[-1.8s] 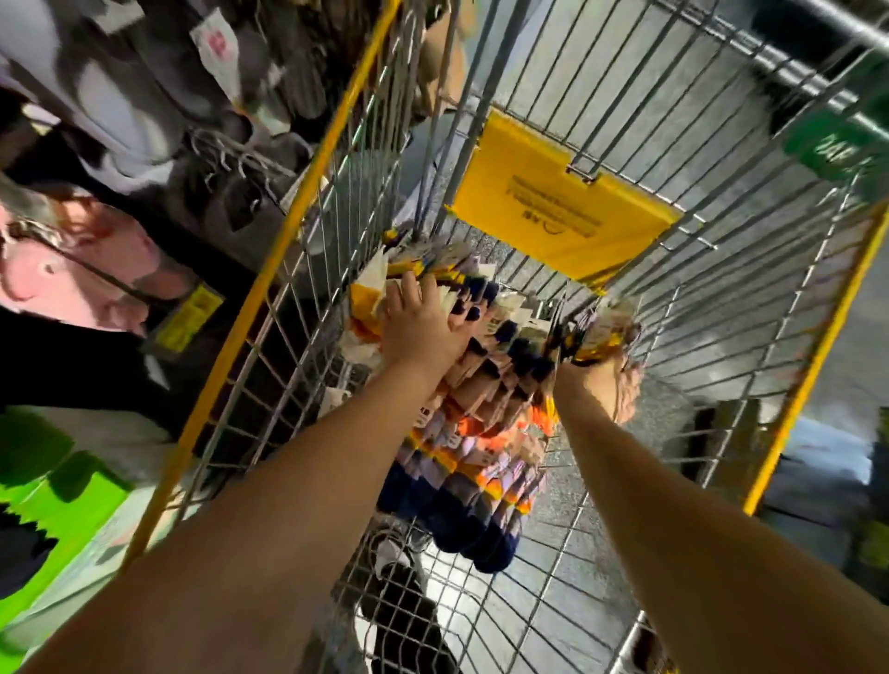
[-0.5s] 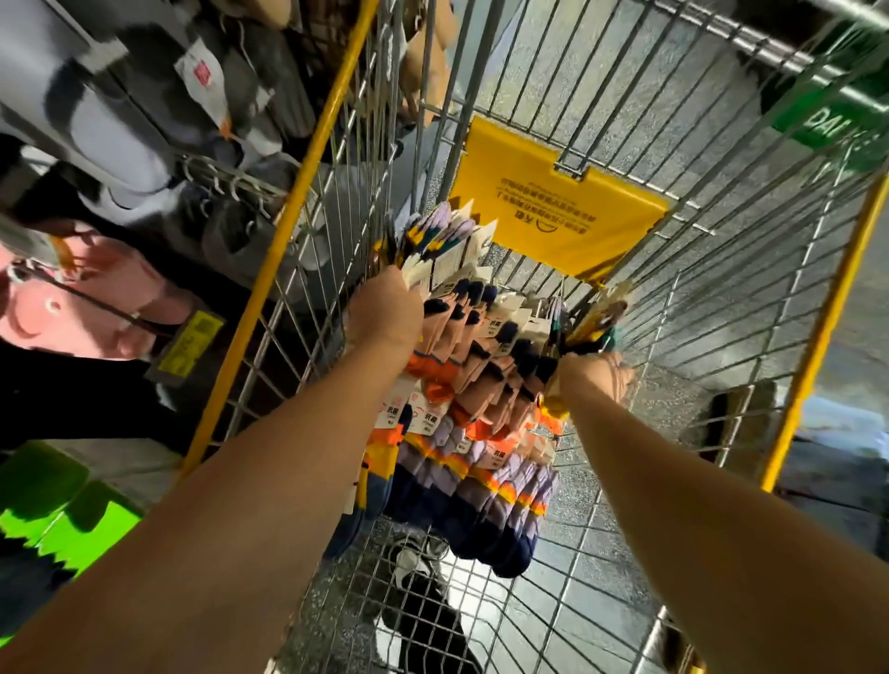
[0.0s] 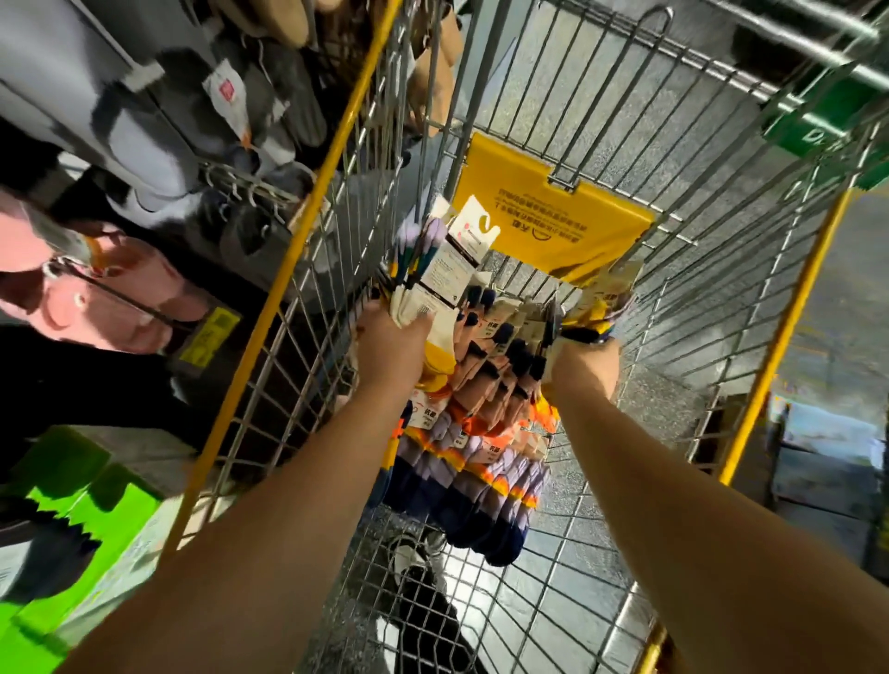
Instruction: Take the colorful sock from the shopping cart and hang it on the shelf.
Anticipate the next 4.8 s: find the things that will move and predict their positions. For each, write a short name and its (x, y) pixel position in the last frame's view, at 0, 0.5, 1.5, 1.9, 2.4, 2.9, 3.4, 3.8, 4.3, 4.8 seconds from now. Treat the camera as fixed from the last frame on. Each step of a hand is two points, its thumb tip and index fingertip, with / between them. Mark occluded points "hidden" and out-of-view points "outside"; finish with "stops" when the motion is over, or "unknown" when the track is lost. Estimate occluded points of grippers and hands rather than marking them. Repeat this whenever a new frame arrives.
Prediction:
white sock pair with yellow and purple cuff: (592, 322) (558, 346) hidden hidden hidden hidden hidden hidden hidden hidden
bunch of white, yellow and purple socks: (431, 292) (371, 352) hidden hidden hidden hidden hidden hidden hidden hidden
left hand: (428, 309)/(405, 309) (369, 377)/(353, 383) unknown
right hand: (576, 340)/(584, 336) (552, 336)/(544, 322) unknown

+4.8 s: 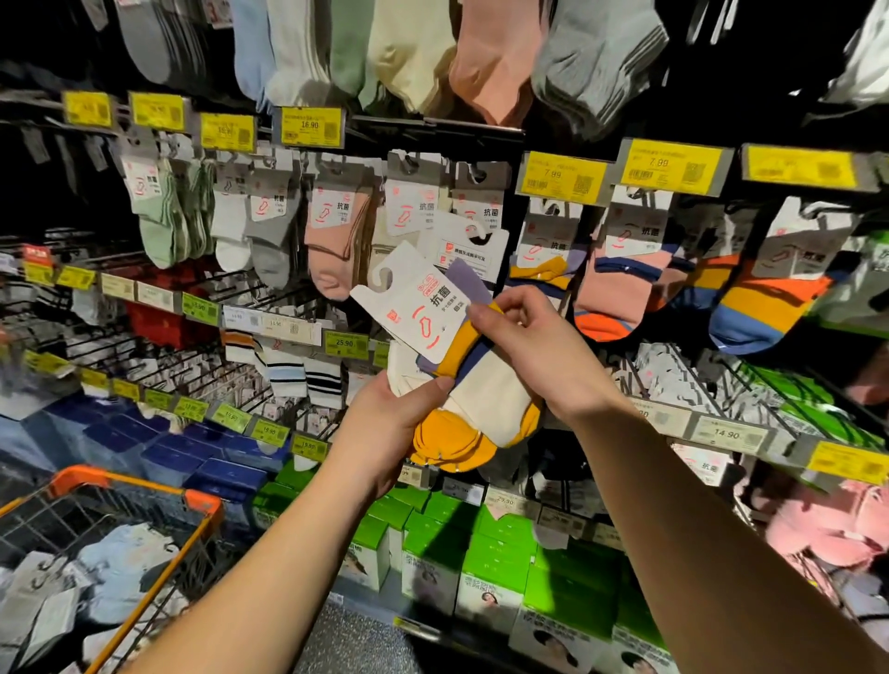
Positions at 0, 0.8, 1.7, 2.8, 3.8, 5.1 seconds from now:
bunch of white, yellow and purple socks: (444, 382) (428, 356) (424, 346) (416, 365) (446, 357) (438, 394)
white sock pair with yellow and purple cuff: (469, 354) (514, 376) (549, 300) (532, 285) (551, 281) (551, 281)
left hand: (449, 386)/(447, 361) (430, 374)/(426, 360) (419, 363)/(419, 344) (414, 378)/(418, 356) (444, 422)/(428, 390) (428, 372)/(442, 358)
right hand: (467, 302)/(482, 309) (516, 348)/(513, 337) (565, 267)/(565, 265) (547, 275)/(572, 305) (439, 358)/(420, 358) (460, 341)/(458, 363)

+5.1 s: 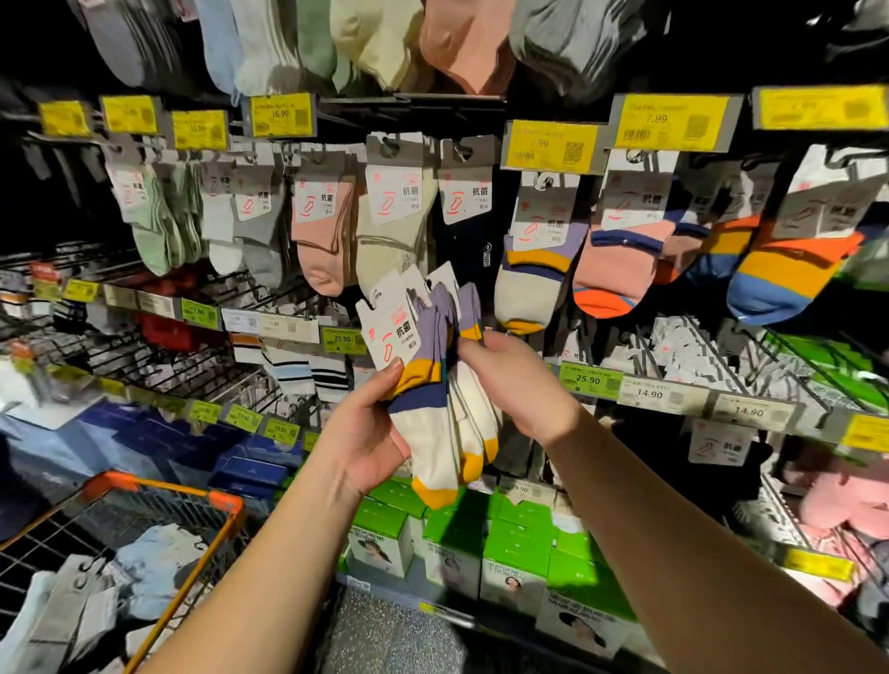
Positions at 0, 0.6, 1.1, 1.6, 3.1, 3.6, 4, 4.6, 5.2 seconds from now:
bunch of white, yellow and purple socks: (431, 389) (442, 391) (426, 382) (425, 384) (439, 391) (426, 376) (419, 372) (425, 362) (427, 366)
white sock pair with yellow and purple cuff: hidden (500, 352) (539, 286) (538, 273) (544, 261) (544, 261) (544, 261) hidden hidden
white sock pair with yellow and purple cuff: hidden hidden hidden hidden hidden (471, 397) (500, 381) (538, 288) (533, 284)
left hand: (412, 369)/(434, 351) (434, 374)/(448, 345) (407, 353)/(430, 328) (406, 353)/(429, 328) (419, 354)/(437, 338) (464, 360)/(451, 345) (403, 335)/(412, 337) (388, 321)/(406, 322) (390, 323)/(405, 322)
right hand: (450, 333)/(453, 354) (489, 300)/(482, 294) (559, 242)/(553, 235) (560, 239)/(554, 231) (544, 297)/(531, 313) (475, 354)/(472, 333) (515, 345)/(506, 325) (562, 241)/(566, 231) (564, 247)/(569, 241)

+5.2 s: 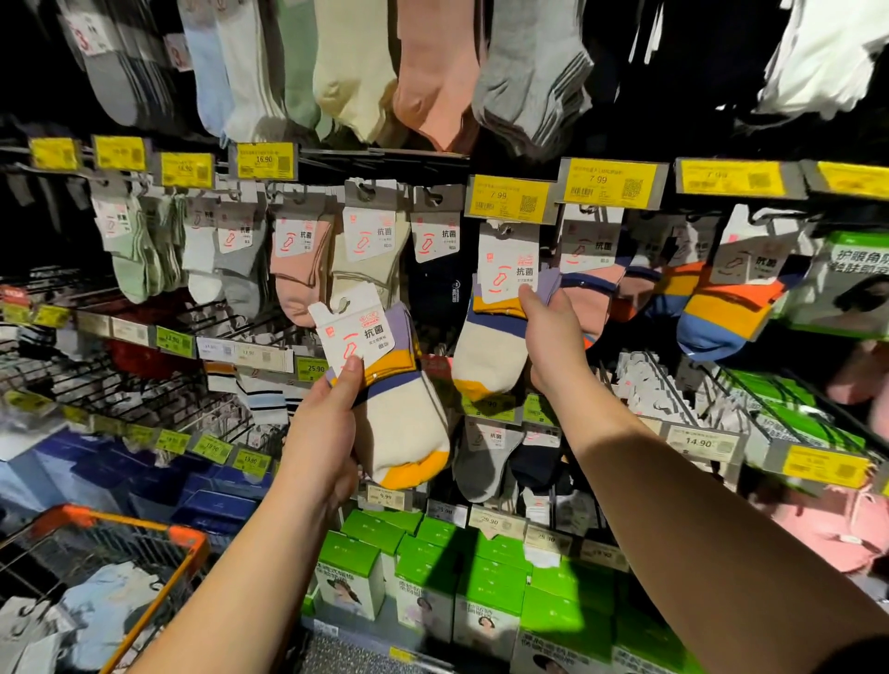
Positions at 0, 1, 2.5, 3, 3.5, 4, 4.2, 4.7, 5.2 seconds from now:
bunch of white, yellow and purple socks: (393, 396) (398, 398) (402, 384) (409, 385) (415, 386) (419, 384) (424, 385) (438, 386) (495, 360)
white sock pair with yellow and purple cuff: (497, 320) (494, 302) hidden hidden hidden hidden hidden hidden hidden
white sock pair with yellow and purple cuff: hidden hidden (503, 360) (505, 314) (505, 312) (495, 304) (497, 299) (500, 298) hidden
left hand: (358, 355)/(374, 354) (364, 357)/(380, 354) (373, 364)/(379, 366) (379, 365)/(386, 363) (382, 364)/(392, 368) (387, 363)/(396, 362) (393, 362)/(400, 362) (415, 366)/(420, 360) (483, 329)/(487, 327)
right hand: (525, 287)/(531, 281) (513, 276)/(521, 328) (517, 319)/(519, 297) (515, 273)/(517, 260) (519, 274)/(523, 280) (515, 280)/(523, 326) (514, 276)/(524, 319) (501, 328)/(498, 360) (511, 321)/(504, 311)

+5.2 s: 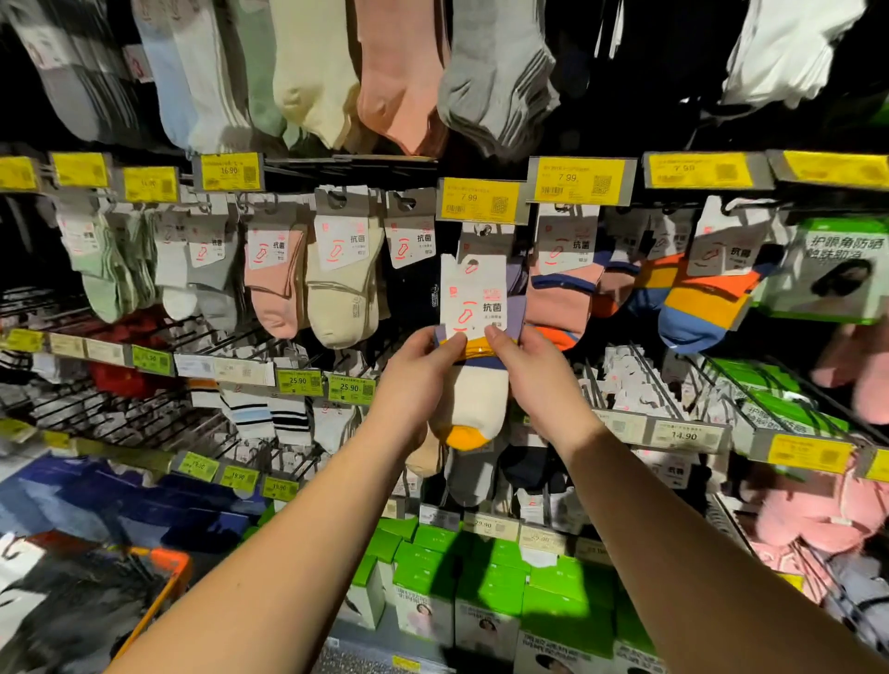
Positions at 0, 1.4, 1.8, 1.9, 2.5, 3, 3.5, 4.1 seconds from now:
bunch of white, yellow and purple socks: (475, 364) (478, 309) (477, 312) (477, 312) hidden hidden hidden hidden
left hand: (460, 334)/(464, 331) (448, 346)/(445, 338) (551, 559)/(569, 563) (584, 617)/(601, 621) outside outside outside outside
right hand: (488, 325)/(481, 315) (498, 323)/(516, 375) (620, 637)/(624, 623) outside outside outside outside outside

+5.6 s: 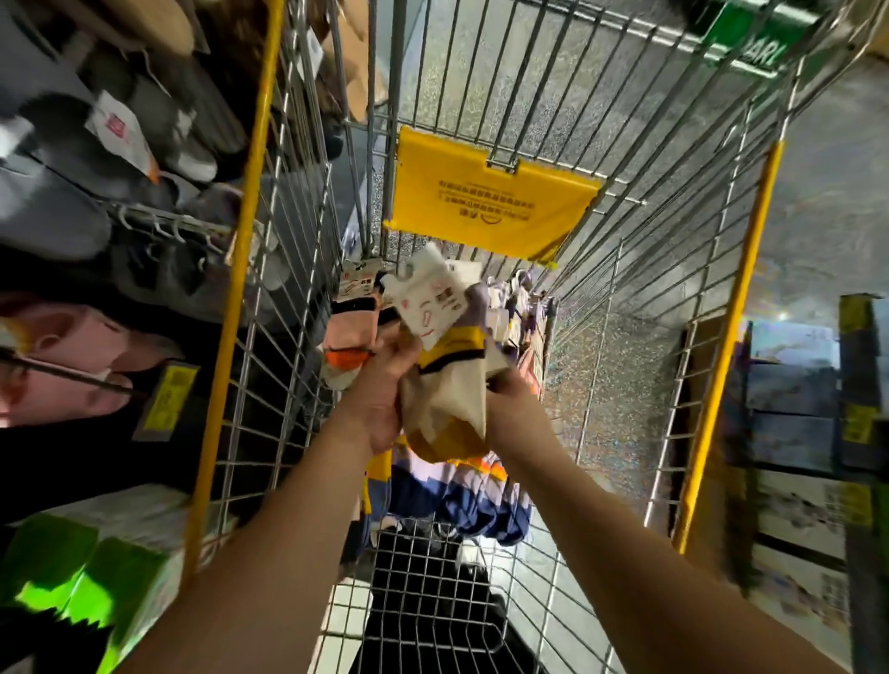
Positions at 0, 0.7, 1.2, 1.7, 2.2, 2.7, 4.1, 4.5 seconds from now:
small bunch of white socks with yellow toes: (444, 361) (389, 403) (388, 410) (391, 407) (395, 408) (375, 407) hidden hidden
bunch of pink socks with navy and orange trim: hidden (484, 375) (470, 363) (468, 360) (489, 364) (518, 350) hidden hidden
left hand: (425, 336)/(433, 331) (374, 389)/(362, 378) (370, 397)/(357, 384) (370, 394)/(355, 380) (387, 413)/(371, 393) (364, 436)/(378, 409) unknown
right hand: (441, 378)/(456, 361) (471, 353)/(511, 358) (462, 359)/(471, 369) (445, 357)/(471, 350) (476, 361)/(497, 361) (513, 338)/(526, 332) unknown

